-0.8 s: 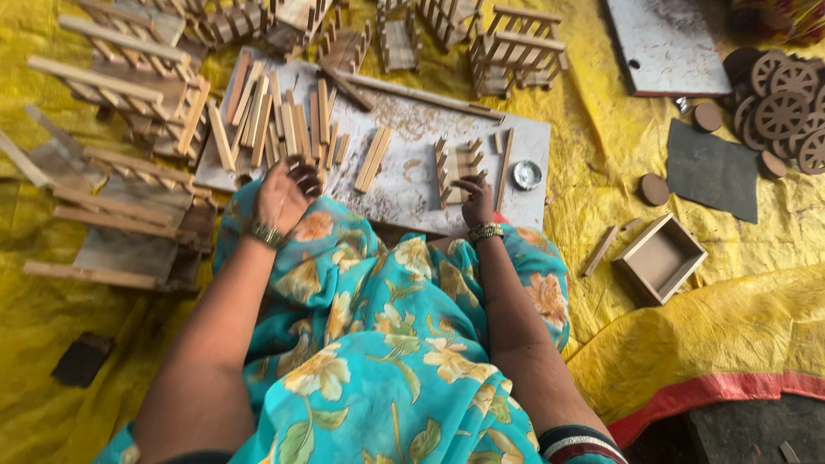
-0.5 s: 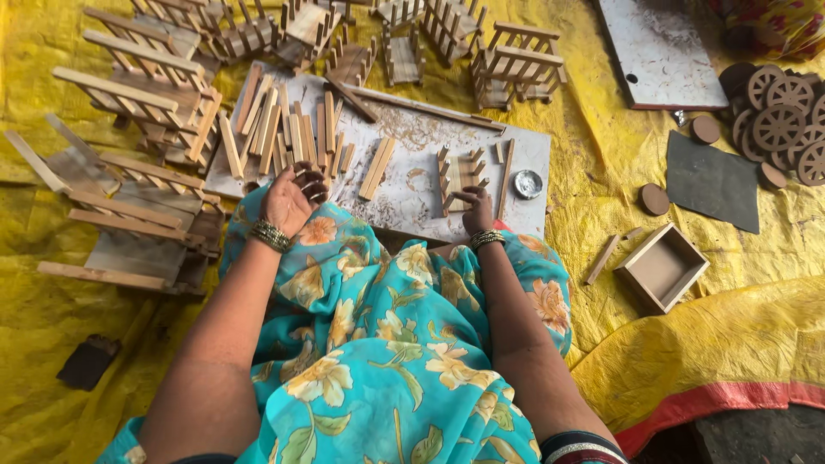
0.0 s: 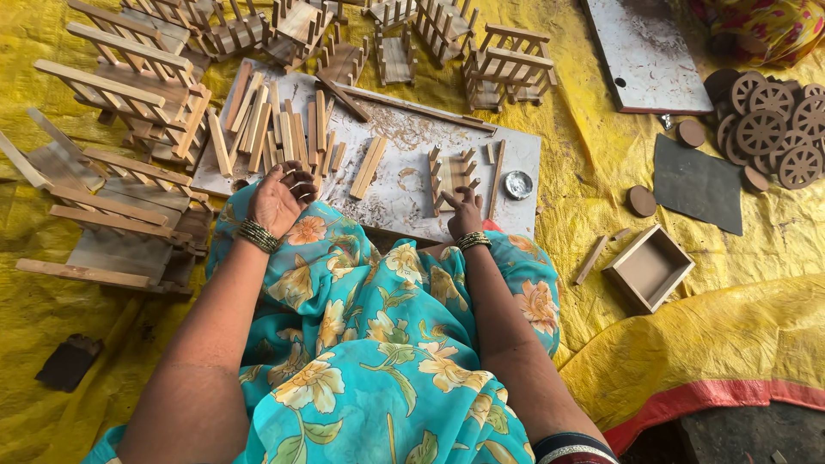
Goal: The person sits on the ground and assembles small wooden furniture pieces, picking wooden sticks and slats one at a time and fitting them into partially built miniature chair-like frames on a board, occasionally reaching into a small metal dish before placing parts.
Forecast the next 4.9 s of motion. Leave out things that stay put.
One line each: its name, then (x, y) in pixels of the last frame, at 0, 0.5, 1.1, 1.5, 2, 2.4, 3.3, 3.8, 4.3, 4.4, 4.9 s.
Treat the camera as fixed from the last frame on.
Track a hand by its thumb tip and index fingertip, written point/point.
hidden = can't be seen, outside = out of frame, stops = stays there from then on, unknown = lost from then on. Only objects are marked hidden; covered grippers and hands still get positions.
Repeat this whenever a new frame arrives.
pale wooden slat: (365, 166) (365, 166) (365, 166) (365, 166) (365, 166) (365, 166) (365, 166) (365, 166) (365, 166) (367, 170) (381, 157)
left hand: (280, 161)/(300, 160) (278, 165)/(298, 163) (276, 164)/(296, 162) (282, 165)/(298, 160) (287, 159)/(301, 156) (290, 157)/(307, 155) (355, 165)/(357, 168) (370, 204)/(359, 177) (358, 214)/(342, 191) (359, 210)/(342, 195) (370, 183)/(372, 183)
right hand: (459, 213)/(437, 187) (459, 213)/(447, 183) (454, 211)/(440, 192) (459, 203)/(445, 188) (468, 193)/(468, 160) (497, 195)/(503, 164) (522, 215)/(517, 187) (520, 231)/(514, 206) (509, 210)/(519, 192) (506, 200)/(520, 182) (481, 182)/(489, 175)

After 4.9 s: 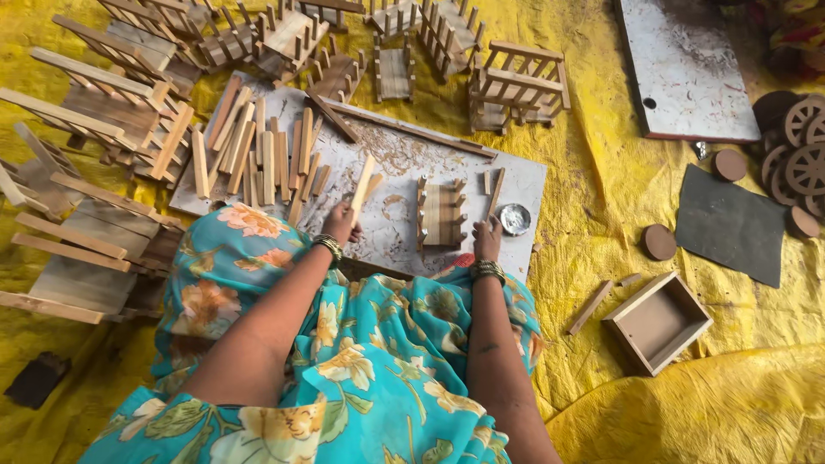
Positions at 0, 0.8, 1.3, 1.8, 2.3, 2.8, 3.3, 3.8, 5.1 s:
small wooden frame with upright pegs: (441, 214) (430, 217) (416, 217) stops
pale wooden slat: (362, 186) (391, 193) (363, 164) (397, 179) (390, 188) (363, 207) (375, 190) (399, 192) (401, 195)
left hand: (363, 201)/(366, 201) (396, 203)/(397, 199) (363, 181)/(360, 177) (379, 186)/(371, 180) (365, 189)/(355, 186) (350, 224)/(341, 218) (360, 215)/(351, 209) (379, 216)/(369, 211) (383, 219)/(375, 218)
right hand: (481, 207)/(492, 197) (465, 203)/(464, 200) (472, 206)/(473, 203) (473, 206)/(475, 197) (473, 208)/(461, 201) (472, 209)/(458, 204) stops

